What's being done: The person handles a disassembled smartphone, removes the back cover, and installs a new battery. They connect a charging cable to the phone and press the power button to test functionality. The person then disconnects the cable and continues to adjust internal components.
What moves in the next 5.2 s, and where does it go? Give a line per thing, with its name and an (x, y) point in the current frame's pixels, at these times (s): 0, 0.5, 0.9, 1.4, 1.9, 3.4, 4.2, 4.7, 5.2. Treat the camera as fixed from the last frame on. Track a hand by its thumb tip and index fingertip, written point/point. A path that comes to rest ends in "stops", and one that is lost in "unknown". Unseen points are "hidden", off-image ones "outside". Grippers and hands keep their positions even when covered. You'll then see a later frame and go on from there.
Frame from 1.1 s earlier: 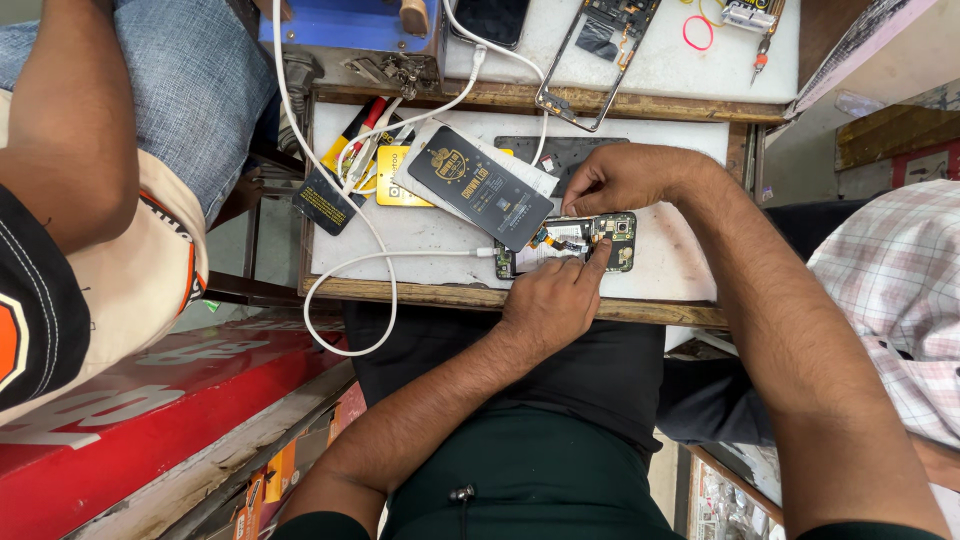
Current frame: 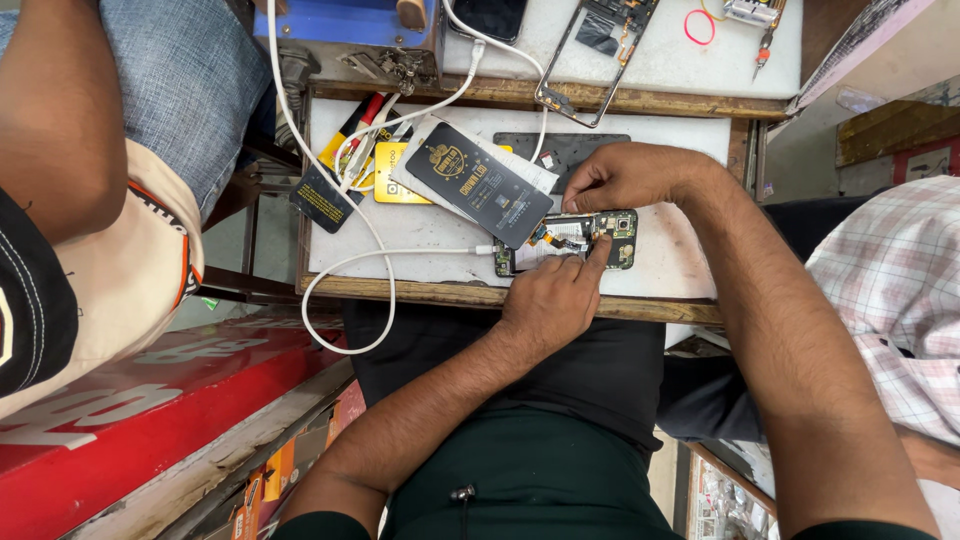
left hand: (596, 284)/(603, 239) (597, 285)/(604, 238) (596, 286)/(604, 238) (598, 285)/(603, 239) (598, 284)/(604, 238) (597, 292)/(606, 255) (457, 260)/(458, 241) (464, 267)/(462, 250) (478, 267)/(473, 250)
right hand: (570, 211)/(568, 212) (571, 212)/(568, 212) (572, 213)/(568, 213) (572, 214)/(568, 211) (574, 212)/(569, 210) (574, 211)/(562, 203) (589, 293)/(600, 232) (592, 285)/(597, 244) (599, 272)/(601, 249)

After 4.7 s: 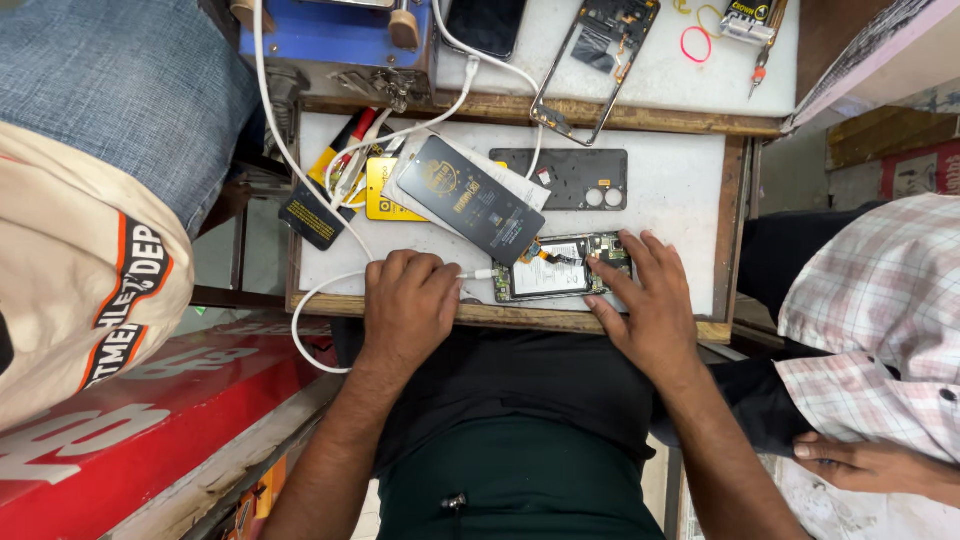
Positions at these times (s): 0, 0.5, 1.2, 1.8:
left hand: (458, 283)/(456, 267) (473, 284)/(467, 267) (475, 286)/(468, 265) (473, 257)/(504, 185)

